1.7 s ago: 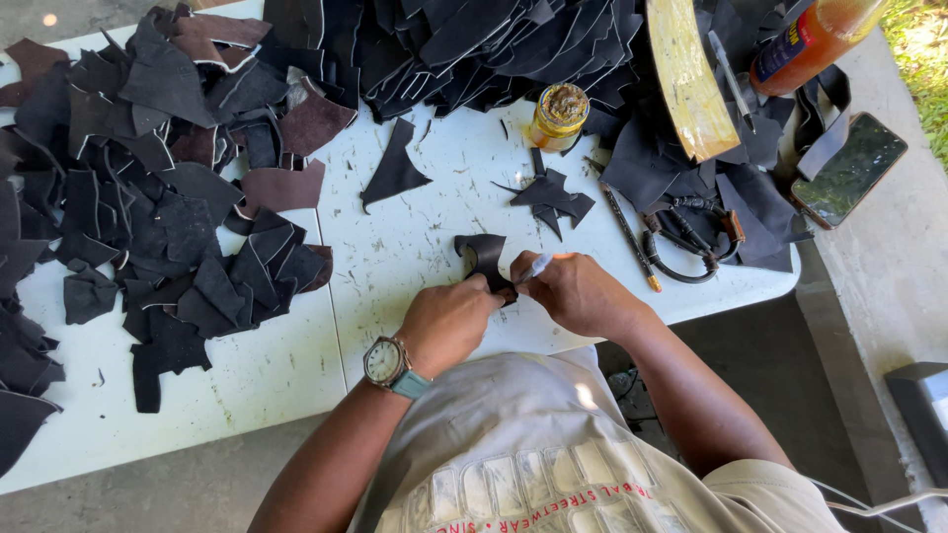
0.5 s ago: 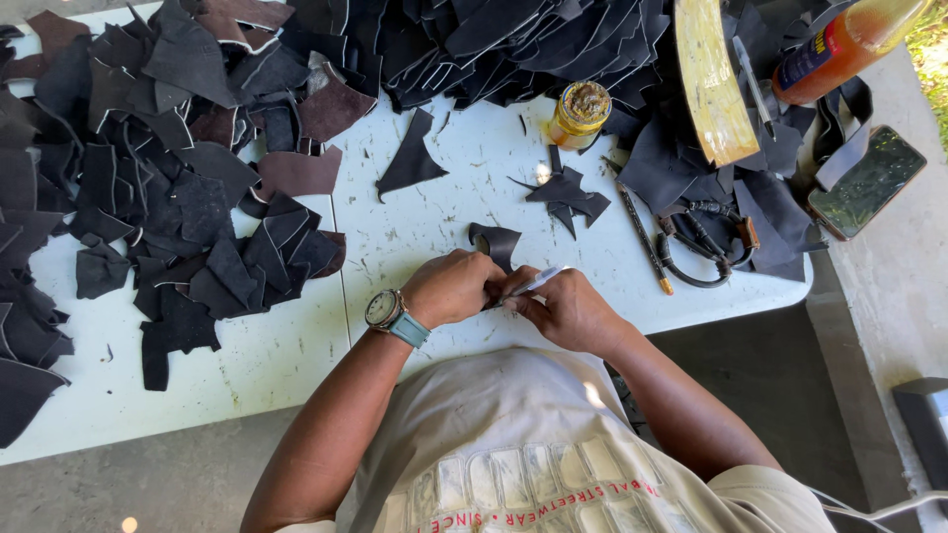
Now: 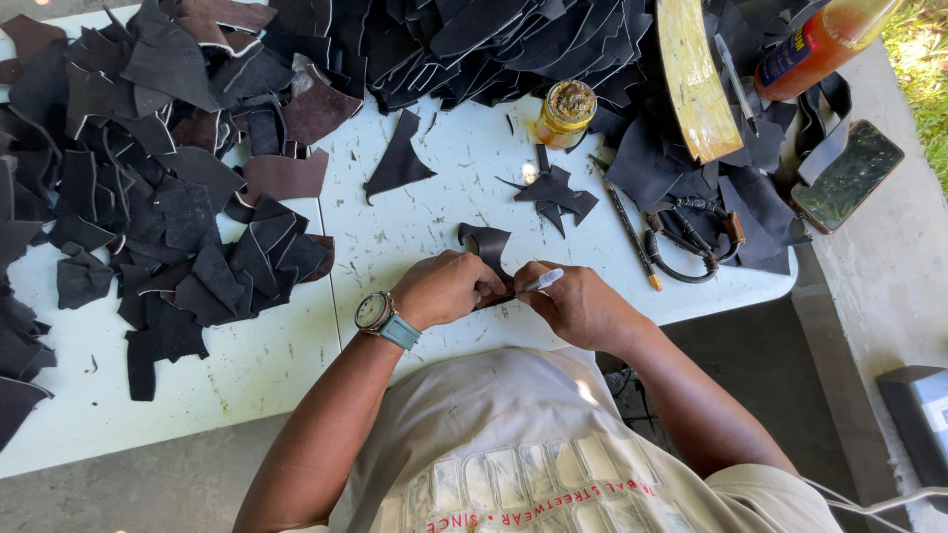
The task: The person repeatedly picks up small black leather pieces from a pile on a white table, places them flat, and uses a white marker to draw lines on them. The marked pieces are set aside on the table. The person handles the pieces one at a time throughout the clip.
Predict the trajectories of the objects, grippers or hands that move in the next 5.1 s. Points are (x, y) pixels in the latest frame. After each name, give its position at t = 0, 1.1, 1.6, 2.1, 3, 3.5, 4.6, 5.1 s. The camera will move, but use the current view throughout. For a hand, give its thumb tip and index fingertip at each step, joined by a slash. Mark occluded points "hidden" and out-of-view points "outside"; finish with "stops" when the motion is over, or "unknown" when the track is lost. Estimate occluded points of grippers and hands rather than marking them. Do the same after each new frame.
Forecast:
black leather piece: (490, 255) (495, 255) (491, 254) (492, 252) (477, 272) (478, 274) (491, 263) (496, 272)
white marker pen: (539, 283) (550, 266) (525, 294) (524, 309) (480, 278) (482, 275) (550, 277) (554, 242)
left hand: (480, 291)/(504, 292) (482, 289)/(506, 291) (482, 294)/(498, 291) (486, 293)/(499, 292) (519, 347)/(513, 328) (518, 352)/(514, 336) (480, 297)/(505, 292) (495, 321)/(489, 312)
right hand: (527, 298)/(524, 288) (533, 289)/(532, 278) (500, 312)/(496, 303) (506, 319)/(498, 302) (478, 300)/(474, 292) (479, 301)/(475, 292) (530, 298)/(525, 289) (551, 265)/(532, 249)

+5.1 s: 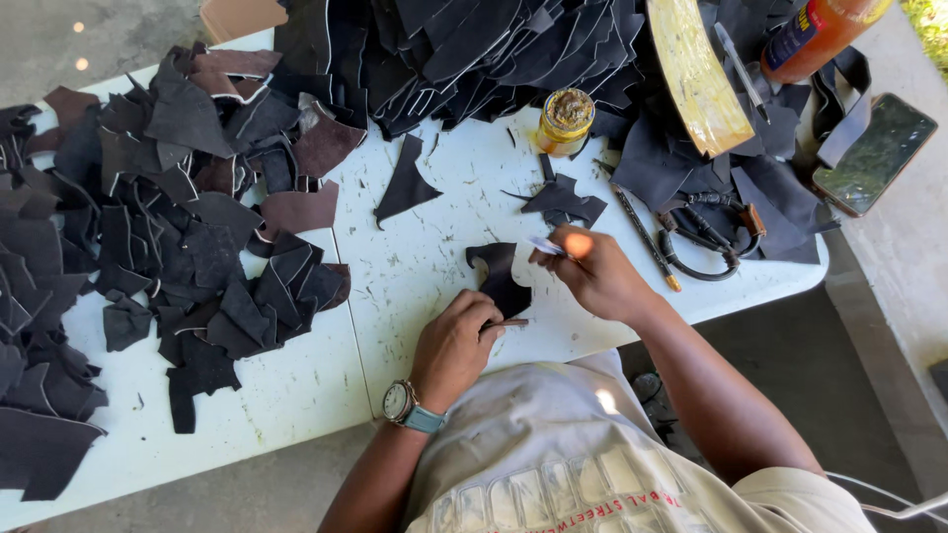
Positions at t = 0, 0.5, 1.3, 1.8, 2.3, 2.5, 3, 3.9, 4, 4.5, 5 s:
black leather piece: (501, 281) (498, 280) (499, 268) (486, 285) (478, 297) (471, 297) (480, 289) stops
white marker pen: (550, 249) (532, 209) (564, 206) (563, 234) (508, 271) (480, 322) (483, 356) (483, 356) (483, 356) (520, 384) (556, 363)
small brown template strip: (508, 323) (474, 303) (454, 276) (432, 271) (448, 281) (445, 281) (475, 299) stops
left hand: (502, 329)/(496, 321) (472, 315)/(461, 312) (448, 295)/(440, 295) (428, 286)/(424, 285) (445, 290)/(435, 287) (441, 292)/(431, 287) (461, 295)/(457, 293) (469, 299)/(450, 294) (470, 299)/(451, 295) (468, 306)/(474, 299) (473, 301)/(463, 298)
right hand: (554, 271)/(535, 256) (504, 263)/(514, 243) (529, 234)/(550, 239) (532, 269)/(542, 272) (504, 298)/(534, 259) (516, 312)/(496, 290) (509, 348)/(468, 324) (526, 347)/(495, 314) (524, 343)/(492, 306) (540, 358)/(515, 334) (541, 345)/(524, 320)

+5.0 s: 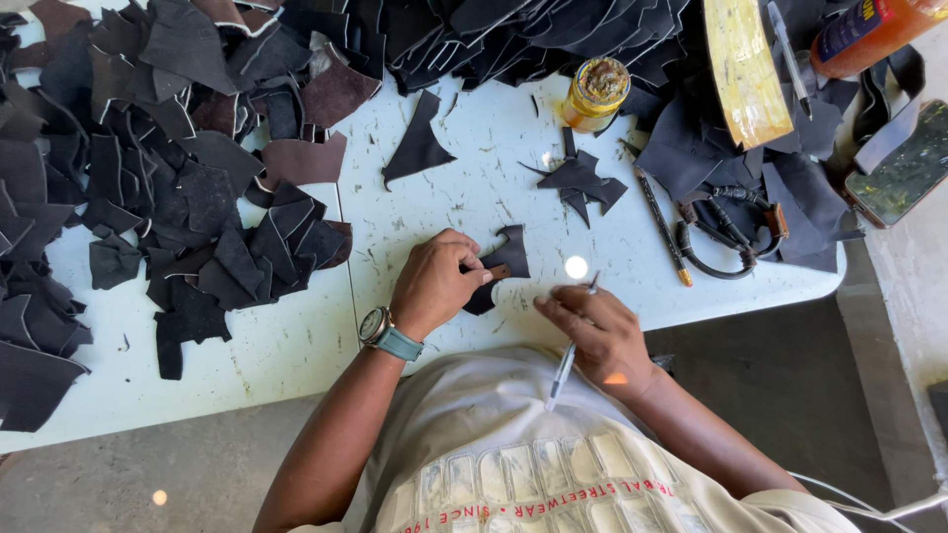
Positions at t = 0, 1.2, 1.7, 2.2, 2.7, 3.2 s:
black leather piece: (499, 262) (513, 261) (520, 254) (513, 243) (512, 244) (530, 262)
white marker pen: (572, 346) (575, 312) (618, 328) (578, 313) (540, 312) (599, 301)
small brown template strip: (495, 272) (487, 263) (510, 274) (512, 264) (505, 266) (518, 270)
left hand: (485, 275)/(474, 271) (485, 268)/(469, 269) (505, 269)/(488, 274) (507, 256)/(488, 261) (498, 279)/(492, 268) (497, 287)/(507, 278)
right hand: (554, 326)/(539, 299) (569, 295)/(543, 275) (597, 284)/(587, 255) (545, 294)/(537, 275) (525, 309)/(510, 279) (572, 294)/(573, 276)

